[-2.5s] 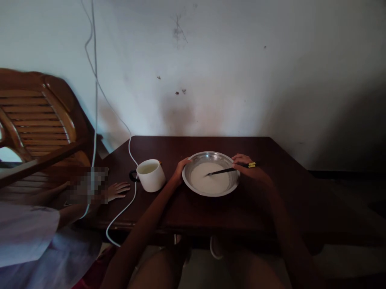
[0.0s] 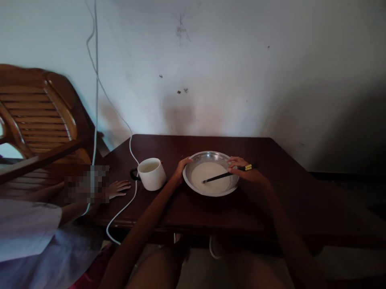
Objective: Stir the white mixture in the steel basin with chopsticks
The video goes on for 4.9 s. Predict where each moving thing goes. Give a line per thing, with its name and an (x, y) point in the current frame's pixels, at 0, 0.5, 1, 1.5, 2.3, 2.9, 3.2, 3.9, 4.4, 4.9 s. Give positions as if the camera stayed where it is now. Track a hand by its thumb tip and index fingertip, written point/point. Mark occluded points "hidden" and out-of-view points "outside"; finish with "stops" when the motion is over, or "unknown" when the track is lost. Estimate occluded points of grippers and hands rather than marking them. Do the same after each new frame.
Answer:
black chopsticks with gold bands: (228, 174) (238, 169) (228, 172) (238, 168) (230, 174) (238, 169) (238, 165) (237, 165) (235, 173) (233, 168)
right hand: (230, 169)/(232, 171) (233, 165)/(235, 168) (232, 167)/(233, 170) (233, 165)/(235, 168) (231, 167)/(232, 169) (233, 163)/(234, 168) stops

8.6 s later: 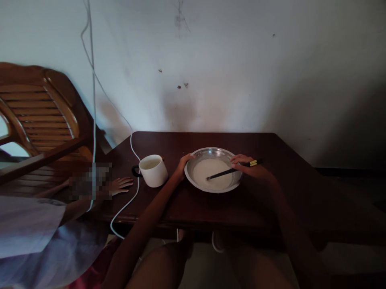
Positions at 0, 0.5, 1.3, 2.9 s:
black chopsticks with gold bands: (233, 170) (237, 163) (244, 164) (243, 169)

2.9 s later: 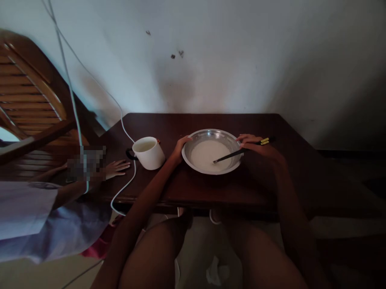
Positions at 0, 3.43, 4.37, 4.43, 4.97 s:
black chopsticks with gold bands: (242, 151) (235, 146) (247, 146) (242, 148) (236, 147)
right hand: (236, 143)/(237, 148) (237, 142)/(239, 144) (242, 140)/(243, 143) (238, 142)/(240, 144) (234, 142)/(237, 144)

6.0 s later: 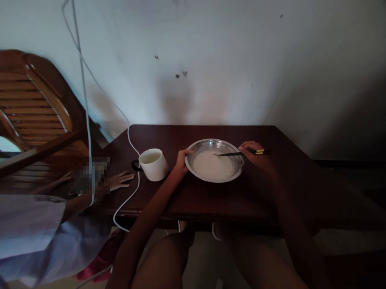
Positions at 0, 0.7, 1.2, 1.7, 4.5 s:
black chopsticks with gold bands: (241, 153) (232, 160) (231, 159) (231, 159) (235, 162)
right hand: (239, 147)/(241, 153) (231, 155)/(232, 159) (231, 155)/(231, 158) (232, 155)/(231, 158) (235, 158)/(233, 160)

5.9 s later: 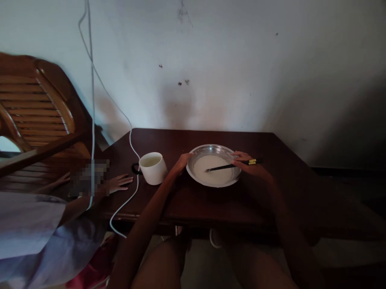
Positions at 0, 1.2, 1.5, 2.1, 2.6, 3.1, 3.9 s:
black chopsticks with gold bands: (233, 165) (232, 165) (234, 169) (240, 161) (239, 168) (233, 162) (241, 162)

